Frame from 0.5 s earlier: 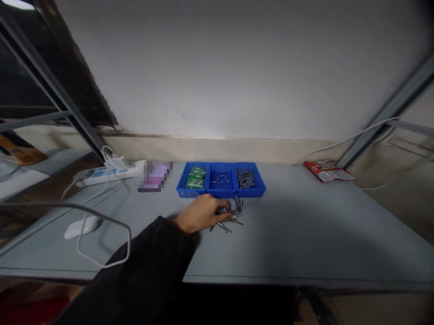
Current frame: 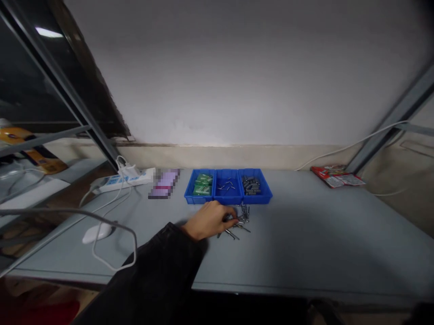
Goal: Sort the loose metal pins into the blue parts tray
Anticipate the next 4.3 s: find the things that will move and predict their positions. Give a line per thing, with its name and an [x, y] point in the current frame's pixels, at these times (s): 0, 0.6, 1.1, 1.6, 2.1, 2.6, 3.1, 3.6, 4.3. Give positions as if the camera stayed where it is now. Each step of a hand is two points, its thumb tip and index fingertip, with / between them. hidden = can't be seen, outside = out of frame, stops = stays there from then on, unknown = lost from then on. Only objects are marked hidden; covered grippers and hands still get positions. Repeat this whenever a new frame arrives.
small metal pin: hidden [239, 210] [233, 195] [231, 195] [229, 191] [231, 191] [231, 192] [230, 192] [233, 189]
left hand: [239, 221]/[236, 220] [241, 214]/[239, 212] [234, 201]/[232, 202] [232, 198]/[230, 199] [226, 192]/[226, 192] [229, 193]/[229, 193] [231, 196]/[232, 196] [230, 196]/[230, 196] [227, 194]/[228, 193]

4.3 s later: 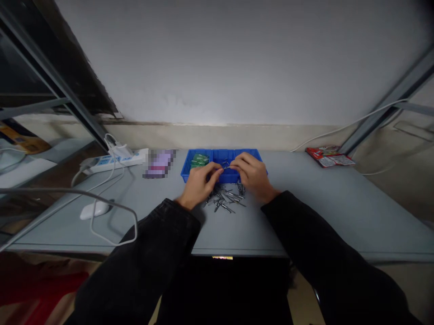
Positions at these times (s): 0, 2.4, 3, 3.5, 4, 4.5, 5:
small metal pin: hidden hidden hidden hidden hidden [239, 182] [228, 170]

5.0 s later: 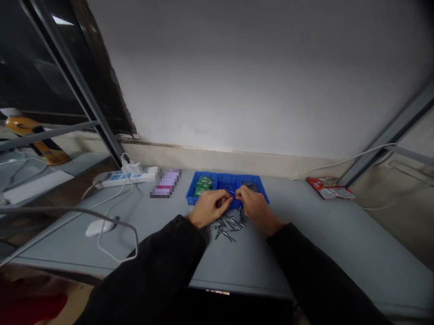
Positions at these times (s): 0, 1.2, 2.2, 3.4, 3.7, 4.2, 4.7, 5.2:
left hand: [231, 200]/[230, 203] [231, 201]/[233, 201] [232, 200]/[232, 202] [232, 200]/[231, 202] [232, 199]/[231, 202] [235, 210]/[234, 210] [231, 218]/[231, 221] [232, 218]/[231, 220]
right hand: [239, 196]/[236, 200] [234, 202]/[230, 199] [236, 199]/[232, 201] [235, 200]/[233, 200] [238, 197]/[235, 202] [248, 189]/[244, 185] [244, 193]/[238, 193] [243, 194]/[238, 194]

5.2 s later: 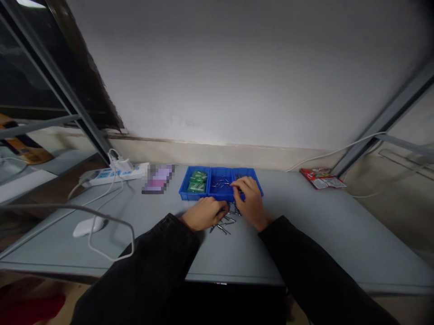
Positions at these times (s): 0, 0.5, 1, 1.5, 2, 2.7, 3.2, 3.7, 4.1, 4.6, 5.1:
small metal pin: hidden [229, 210] [226, 191] [227, 190] [226, 196] [226, 191] [223, 176] [225, 185] stops
left hand: [226, 212]/[225, 213] [227, 211]/[226, 212] [224, 194]/[223, 193] [224, 192]/[224, 188] [226, 198]/[226, 197] [224, 195]/[225, 193] [222, 180]/[224, 177] [222, 188]/[224, 188] stops
right hand: [236, 187]/[231, 188] [236, 187]/[230, 188] [230, 192]/[228, 196] [232, 190]/[228, 193] [228, 194]/[227, 195] [229, 193]/[226, 196] [228, 177]/[223, 178] [227, 186]/[226, 190] stops

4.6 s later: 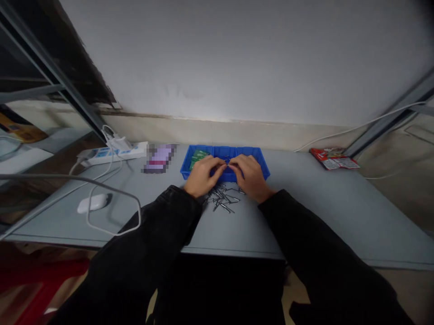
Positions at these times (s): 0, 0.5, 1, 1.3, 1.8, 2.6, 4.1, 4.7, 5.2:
left hand: [225, 167]/[226, 168] [226, 167]/[227, 168] [225, 167]/[226, 168] [226, 166]/[226, 168] [225, 166]/[226, 167] [225, 166]/[226, 167] [225, 165]/[224, 167] [234, 188]/[234, 187] [233, 190]/[233, 192]
right hand: [232, 165]/[228, 167] [231, 166]/[228, 169] [230, 165]/[230, 165] [232, 164]/[230, 167] [232, 164]/[231, 164] [232, 164]/[232, 168] [237, 160]/[236, 164] [241, 156]/[239, 153] [236, 159]/[235, 160]

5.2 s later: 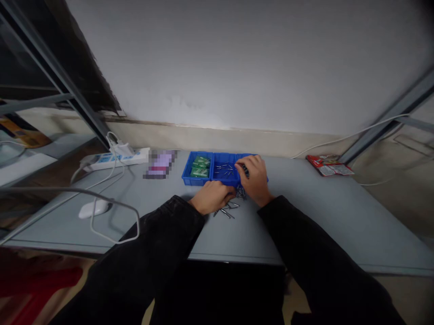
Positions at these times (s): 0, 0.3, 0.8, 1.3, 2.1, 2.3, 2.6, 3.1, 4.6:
small metal pin: hidden [236, 186] [229, 173] [228, 173] [228, 173] [228, 173] [228, 172] [229, 169] hidden
left hand: [234, 195]/[233, 198] [232, 187]/[232, 186] [226, 174]/[225, 175] [224, 174]/[225, 176] [225, 175]/[226, 176] [225, 175]/[226, 176] [225, 174]/[225, 174] [224, 172]/[224, 172] [233, 192]/[233, 191]
right hand: [237, 165]/[235, 166] [238, 166]/[238, 171] [233, 172]/[232, 179] [234, 171]/[229, 175] [232, 173]/[228, 175] [233, 172]/[229, 175] [231, 173]/[228, 173] [236, 168]/[233, 171] [235, 167]/[233, 169]

